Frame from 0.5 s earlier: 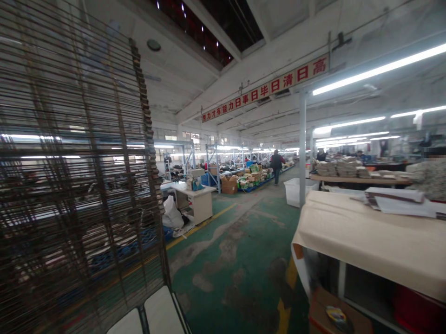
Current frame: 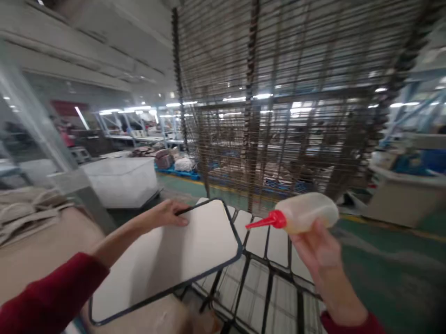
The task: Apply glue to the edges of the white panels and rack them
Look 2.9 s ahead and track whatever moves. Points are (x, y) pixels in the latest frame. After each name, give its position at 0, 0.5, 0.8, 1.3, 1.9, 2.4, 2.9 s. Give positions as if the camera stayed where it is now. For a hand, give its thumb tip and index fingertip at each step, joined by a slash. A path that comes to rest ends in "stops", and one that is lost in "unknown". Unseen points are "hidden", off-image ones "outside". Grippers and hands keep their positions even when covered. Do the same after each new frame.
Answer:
white panel with dark blue trim: (171, 258) (92, 314) (50, 333) outside outside outside outside
glue squeeze bottle with red nozzle: (303, 213) (241, 209) (216, 213) (192, 218) (197, 222) (210, 222) (211, 225)
left hand: (190, 225)/(195, 220) (128, 262)/(149, 250) (90, 273)/(118, 259) (42, 289)/(87, 267) (38, 289)/(79, 270) (43, 285)/(75, 270) (46, 289)/(77, 272)
right hand: (312, 217)/(305, 207) (246, 211)/(245, 192) (218, 217)/(222, 192) (191, 219)/(195, 195) (199, 229)/(199, 200) (212, 230)/(217, 202) (206, 236)/(216, 215)

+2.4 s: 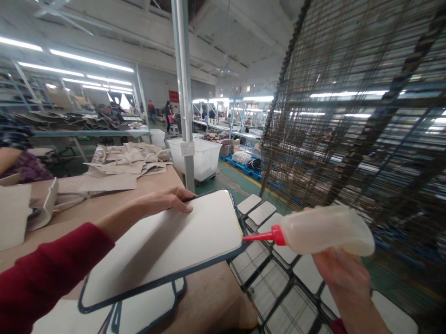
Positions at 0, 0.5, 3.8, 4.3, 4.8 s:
white panel with dark blue trim: (169, 247) (168, 254) (177, 233) (182, 229) (179, 225)
glue squeeze bottle with red nozzle: (322, 231) (316, 234) hidden hidden (268, 225)
left hand: (193, 213)/(202, 212) (191, 215)/(200, 213) (184, 190)/(180, 193) (187, 188)/(181, 191) (180, 189)/(173, 191)
right hand: (331, 242)/(331, 214) (310, 242)/(323, 227) unknown

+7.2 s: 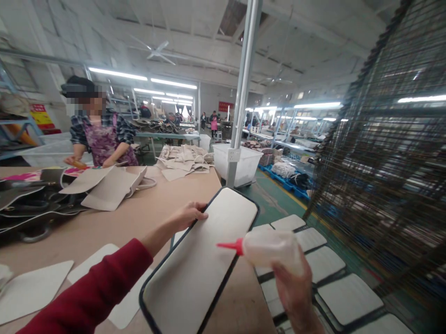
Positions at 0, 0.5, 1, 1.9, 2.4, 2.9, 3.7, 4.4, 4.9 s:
white panel with dark blue trim: (201, 262) (199, 256) (192, 262) (168, 285) (166, 285) (167, 279) (196, 262) (201, 258) (202, 258)
glue squeeze bottle with red nozzle: (269, 250) (312, 248) (319, 240) (317, 230) (319, 237) (316, 247) hidden (291, 244) (286, 243)
left hand: (213, 219)/(218, 212) (202, 224)/(206, 215) (196, 231)/(204, 221) (187, 239)/(204, 232) (186, 240)/(200, 234) (186, 237)/(201, 230) (205, 221)/(212, 210) (201, 229)/(205, 218) (200, 230)/(202, 221)
right hand: (271, 256)/(279, 237) (316, 247)/(314, 240) (327, 243)/(326, 230) (331, 234)/(316, 211) (327, 242)/(324, 216) (320, 253)/(324, 226) unknown

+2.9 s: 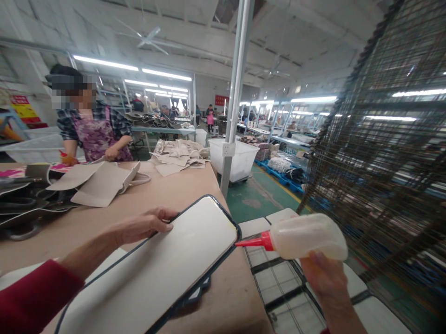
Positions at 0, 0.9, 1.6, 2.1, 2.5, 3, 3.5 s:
white panel with dark blue trim: (157, 274) (188, 256) (193, 252) (194, 252) (196, 251) (197, 252) (207, 258)
glue squeeze bottle with red nozzle: (305, 238) hidden (282, 236) (277, 235) (277, 234) (274, 233) (295, 250)
left hand: (176, 232)/(192, 225) (196, 215)/(204, 205) (193, 223)/(197, 213) (191, 225)/(194, 215) (191, 227)/(194, 217) (191, 228)/(194, 215) (206, 218)/(211, 210)

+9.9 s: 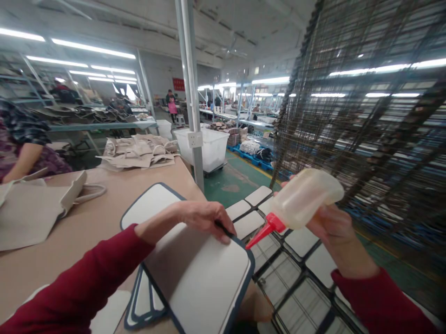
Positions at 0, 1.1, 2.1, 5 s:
white panel with dark blue trim: (190, 260) (192, 297) (178, 272) (168, 257)
glue squeeze bottle with red nozzle: (305, 199) (324, 219) (313, 213) hidden
left hand: (231, 248)/(237, 248) (248, 281)/(252, 277) (227, 238)/(232, 239) (203, 206)/(200, 214)
right hand: (320, 203)/(303, 173) (349, 226)/(312, 189) (327, 216)/(314, 187) unknown

